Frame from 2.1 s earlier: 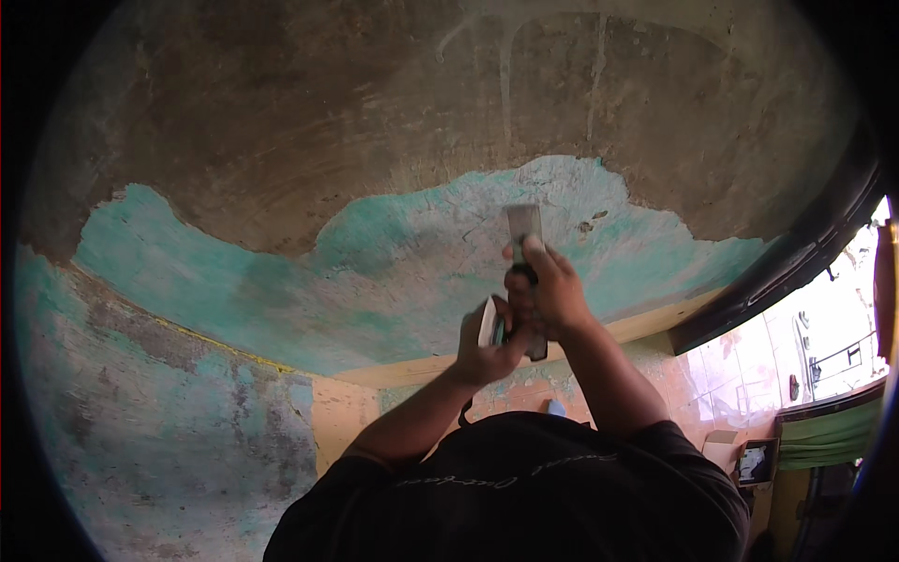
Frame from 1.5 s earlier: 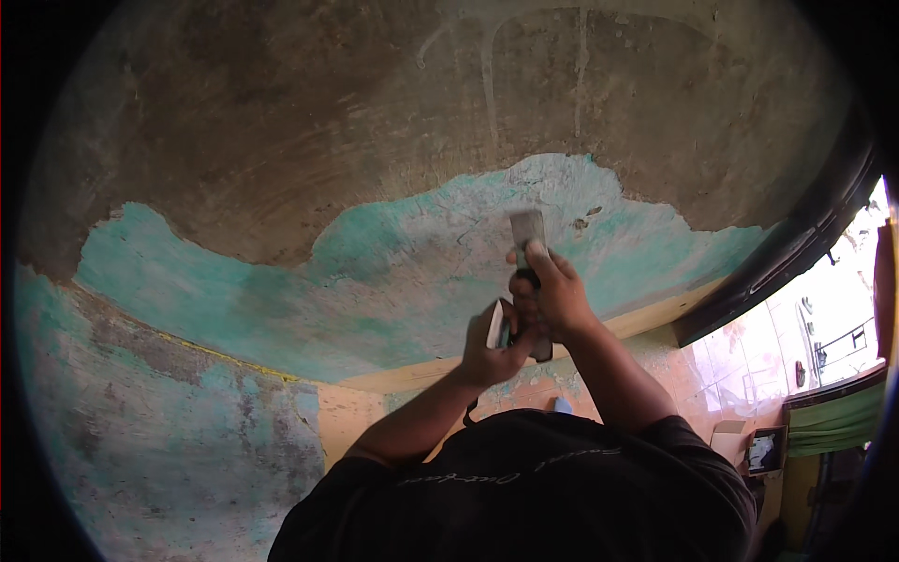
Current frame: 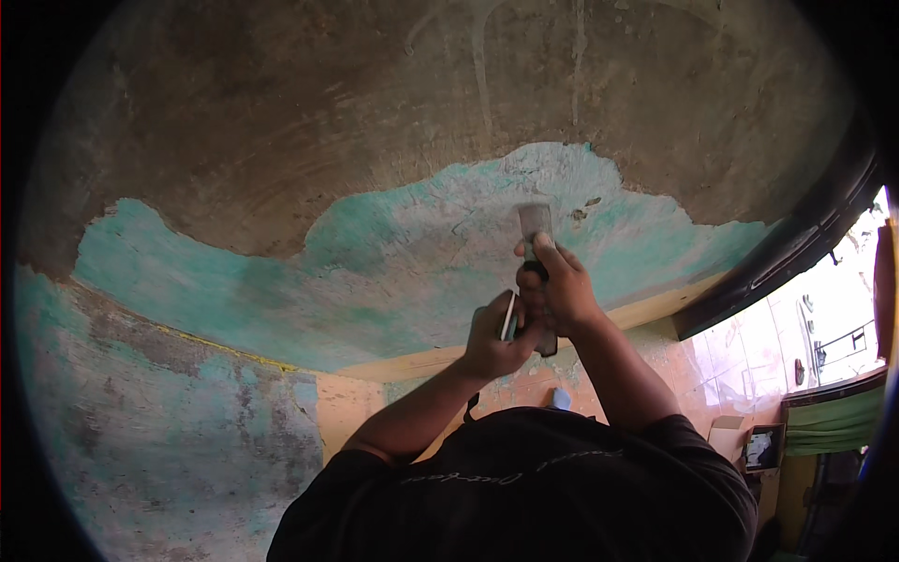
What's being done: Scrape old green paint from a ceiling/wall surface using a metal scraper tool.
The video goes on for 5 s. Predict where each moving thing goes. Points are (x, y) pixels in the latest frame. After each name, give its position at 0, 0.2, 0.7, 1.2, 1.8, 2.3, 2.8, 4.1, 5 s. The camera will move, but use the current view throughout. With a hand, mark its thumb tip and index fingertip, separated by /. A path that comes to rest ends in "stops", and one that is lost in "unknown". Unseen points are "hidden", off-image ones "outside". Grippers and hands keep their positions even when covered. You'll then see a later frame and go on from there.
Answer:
narrow metal scraper with cloth-wrapped handle: (539, 264) (542, 257) (546, 272) (546, 255) (547, 257) (551, 273) (596, 274) (606, 253) (585, 234)
wide putty knife with green handle: (508, 318) (509, 307) (517, 324) (511, 309) (514, 311) (522, 328) (571, 320) (583, 335) (563, 320)
left hand: (543, 322)/(519, 323) (543, 317)/(520, 318) (549, 325)/(524, 323) (549, 318)/(522, 314) (552, 318)/(526, 318) (560, 328)/(532, 326) (596, 332)/(577, 326) (614, 326)/(602, 316) (605, 317)/(582, 316)
right hand: (543, 236)/(522, 250) (546, 230)/(526, 245) (549, 241)/(529, 254) (550, 230)/(530, 244) (552, 234)/(530, 248) (555, 240)/(534, 253) (595, 249)/(575, 261) (600, 240)/(589, 257) (584, 226)/(573, 250)

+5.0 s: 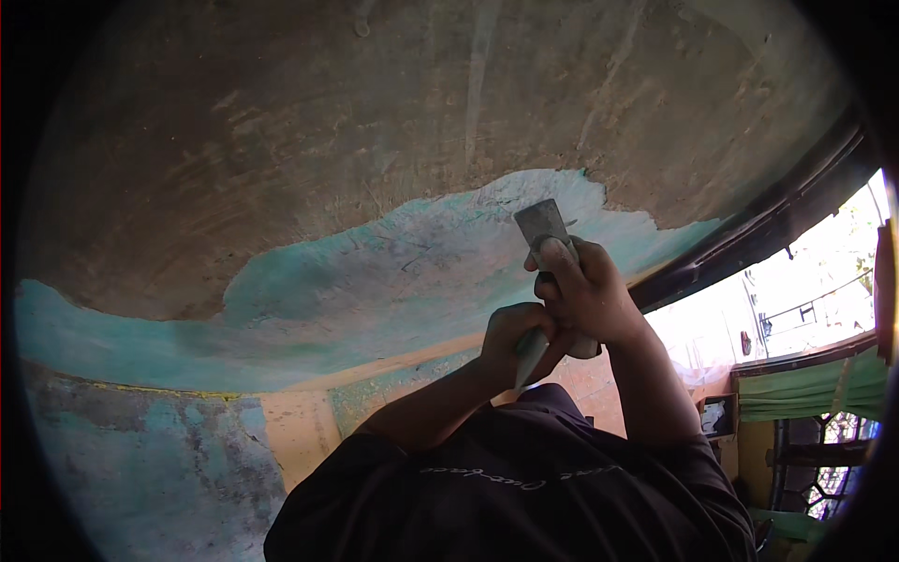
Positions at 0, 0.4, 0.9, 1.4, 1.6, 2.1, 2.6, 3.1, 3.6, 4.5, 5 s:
narrow metal scraper with cloth-wrapped handle: (558, 264) (558, 280) (551, 272) (528, 274) (531, 282) (527, 290) (529, 277) (523, 282) (522, 291) (513, 289) (507, 283)
wide putty knife with green handle: (530, 354) (531, 370) (519, 361) (492, 361) (492, 365) (489, 373) (493, 355) (486, 358) (487, 375) (472, 373) (463, 351)
left hand: (574, 348)/(551, 350) (571, 352)/(542, 354) (564, 350)/(533, 353) (538, 353)/(513, 353) (539, 351)/(507, 360) (536, 358)/(505, 366) (538, 345)/(505, 354) (536, 349)/(517, 349) (537, 360)/(505, 366) (530, 361)/(493, 370) (523, 353)/(488, 365)
right hand: (557, 256)/(543, 281) (555, 255)/(537, 280) (549, 249)/(530, 274) (527, 250)/(504, 274) (528, 254)/(504, 275) (525, 258)/(502, 279) (527, 248)/(504, 269) (517, 253)/(497, 274) (518, 263)/(498, 283) (507, 260)/(485, 282) (497, 259)/(478, 278)

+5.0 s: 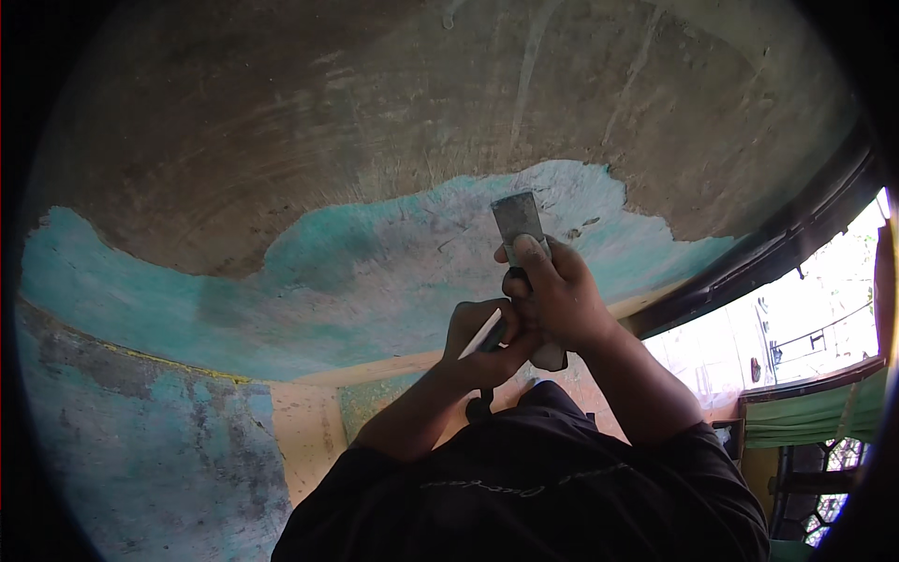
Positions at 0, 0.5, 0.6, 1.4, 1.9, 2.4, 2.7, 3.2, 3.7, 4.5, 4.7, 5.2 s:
narrow metal scraper with cloth-wrapped handle: (531, 267) (533, 280) (524, 261) (593, 318) (592, 300) (577, 296) (579, 287) (583, 302) (593, 278) (609, 288) (588, 274) (593, 289)
wide putty knife with green handle: (486, 333) (492, 353) (478, 330) (540, 348) (543, 343) (539, 352) (538, 344) (544, 358) (556, 330) (534, 312) (533, 305) (522, 290)
left hand: (543, 339)/(509, 348) (545, 347)/(509, 355) (537, 337)/(507, 343) (574, 365)/(552, 360) (571, 349)/(555, 349) (563, 356)/(552, 348) (554, 350)/(544, 341) (562, 355)/(548, 346) (576, 342)/(560, 334) (565, 334)/(556, 318) (569, 333)/(551, 314) (559, 324)/(538, 311)
right hand: (523, 244)/(504, 262) (526, 251)/(507, 270) (520, 242)/(500, 261) (606, 307)/(576, 305) (598, 288)/(583, 280) (582, 278)/(559, 285) (583, 265)/(562, 273) (589, 270)/(570, 282) (599, 249)/(579, 262) (627, 287)/(603, 250) (590, 284)/(595, 248) (593, 277)/(575, 270)

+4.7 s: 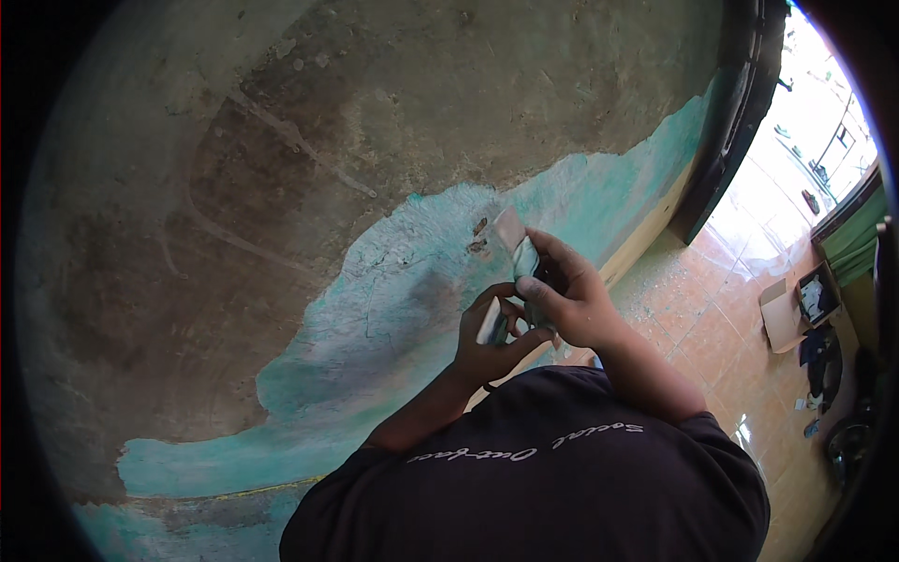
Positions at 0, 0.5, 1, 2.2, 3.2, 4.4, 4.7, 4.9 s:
narrow metal scraper with cloth-wrapped handle: (527, 267) (546, 274) (508, 270) (486, 264) (503, 288) (468, 265) (466, 266) (477, 274)
wide putty knife with green handle: (494, 323) (481, 313) (492, 353) (489, 357) (508, 376) (485, 356) (477, 358) (489, 360)
left hand: (544, 330)/(518, 321) (536, 322)/(506, 323) (532, 326)/(504, 331) (533, 314)/(504, 327) (543, 333)/(520, 349) (520, 314)/(498, 326) (522, 315)/(496, 332) (523, 318)/(499, 333)
right hand: (530, 277)/(524, 234) (536, 265)/(521, 264) (498, 249)/(476, 254) (468, 245)/(468, 257) (480, 274)/(478, 286) (441, 250)/(449, 260) (442, 249)/(451, 264) (448, 257)/(456, 267)

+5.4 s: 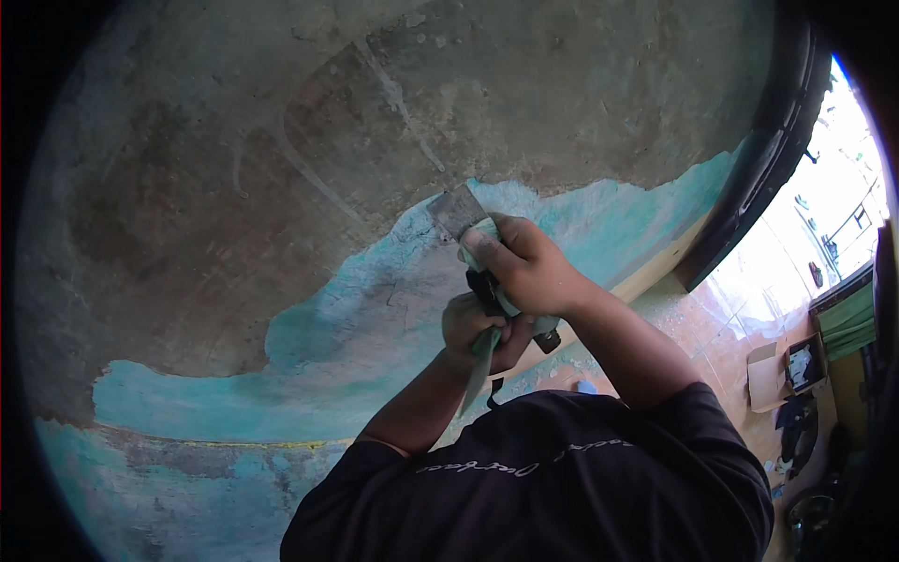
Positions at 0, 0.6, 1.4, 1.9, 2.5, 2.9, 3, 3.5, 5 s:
narrow metal scraper with cloth-wrapped handle: (490, 259) (483, 264) (509, 272) (519, 261) (523, 260) (514, 263) (519, 263) (513, 256) (510, 266)
wide putty knife with green handle: (483, 353) (474, 354) (497, 355) (501, 341) (501, 339) (489, 342) (497, 343) (497, 337) (497, 352)
left hand: (520, 317)/(503, 321) (522, 326)/(499, 331) (544, 326)/(519, 332) (548, 319)/(520, 328) (546, 317)/(523, 322) (539, 319)/(513, 330) (541, 322)/(515, 330) (530, 316)/(519, 311) (538, 324)/(515, 332)
right hand: (473, 242)/(473, 257) (471, 247)/(473, 260) (491, 248)/(493, 265) (504, 230)/(503, 252) (509, 235)/(505, 255) (502, 236)/(498, 254) (506, 239)/(500, 255) (501, 235)/(495, 246) (493, 230)/(496, 261)

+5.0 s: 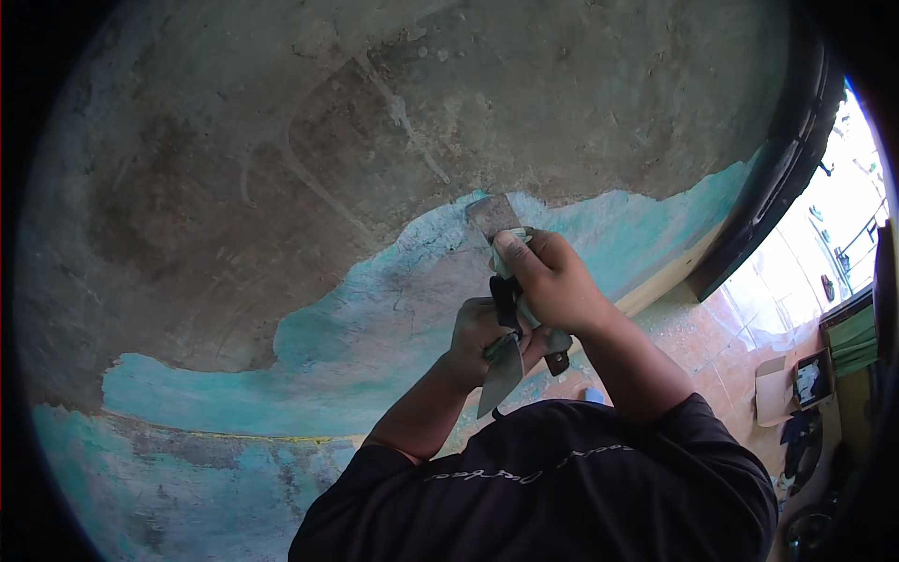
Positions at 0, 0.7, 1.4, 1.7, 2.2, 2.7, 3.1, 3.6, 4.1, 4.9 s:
narrow metal scraper with cloth-wrapped handle: (518, 275) (522, 271) (527, 276) (524, 274) (528, 281) (555, 303) (581, 308) (614, 297) (631, 307) (657, 289)
wide putty knife with green handle: (501, 360) (518, 361) (522, 358) (517, 367) (518, 361) (532, 357) (568, 362) (605, 327) (603, 302) (624, 291)
left hand: (544, 334)/(520, 341) (549, 336)/(528, 338) (560, 336)/(534, 344) (555, 341)/(527, 353) (551, 340)/(528, 343) (556, 355)/(548, 347) (573, 362)/(571, 350) (619, 334)/(608, 325) (621, 308)/(619, 290) (638, 303)/(638, 289)
right hand: (503, 239)/(505, 269) (508, 242)/(502, 266) (506, 232)/(507, 258) (505, 244)/(506, 269) (511, 247)/(510, 268) (544, 284)/(539, 284) (581, 299)/(569, 296) (614, 284)/(602, 294) (627, 301)/(623, 292) (660, 276)/(653, 276)

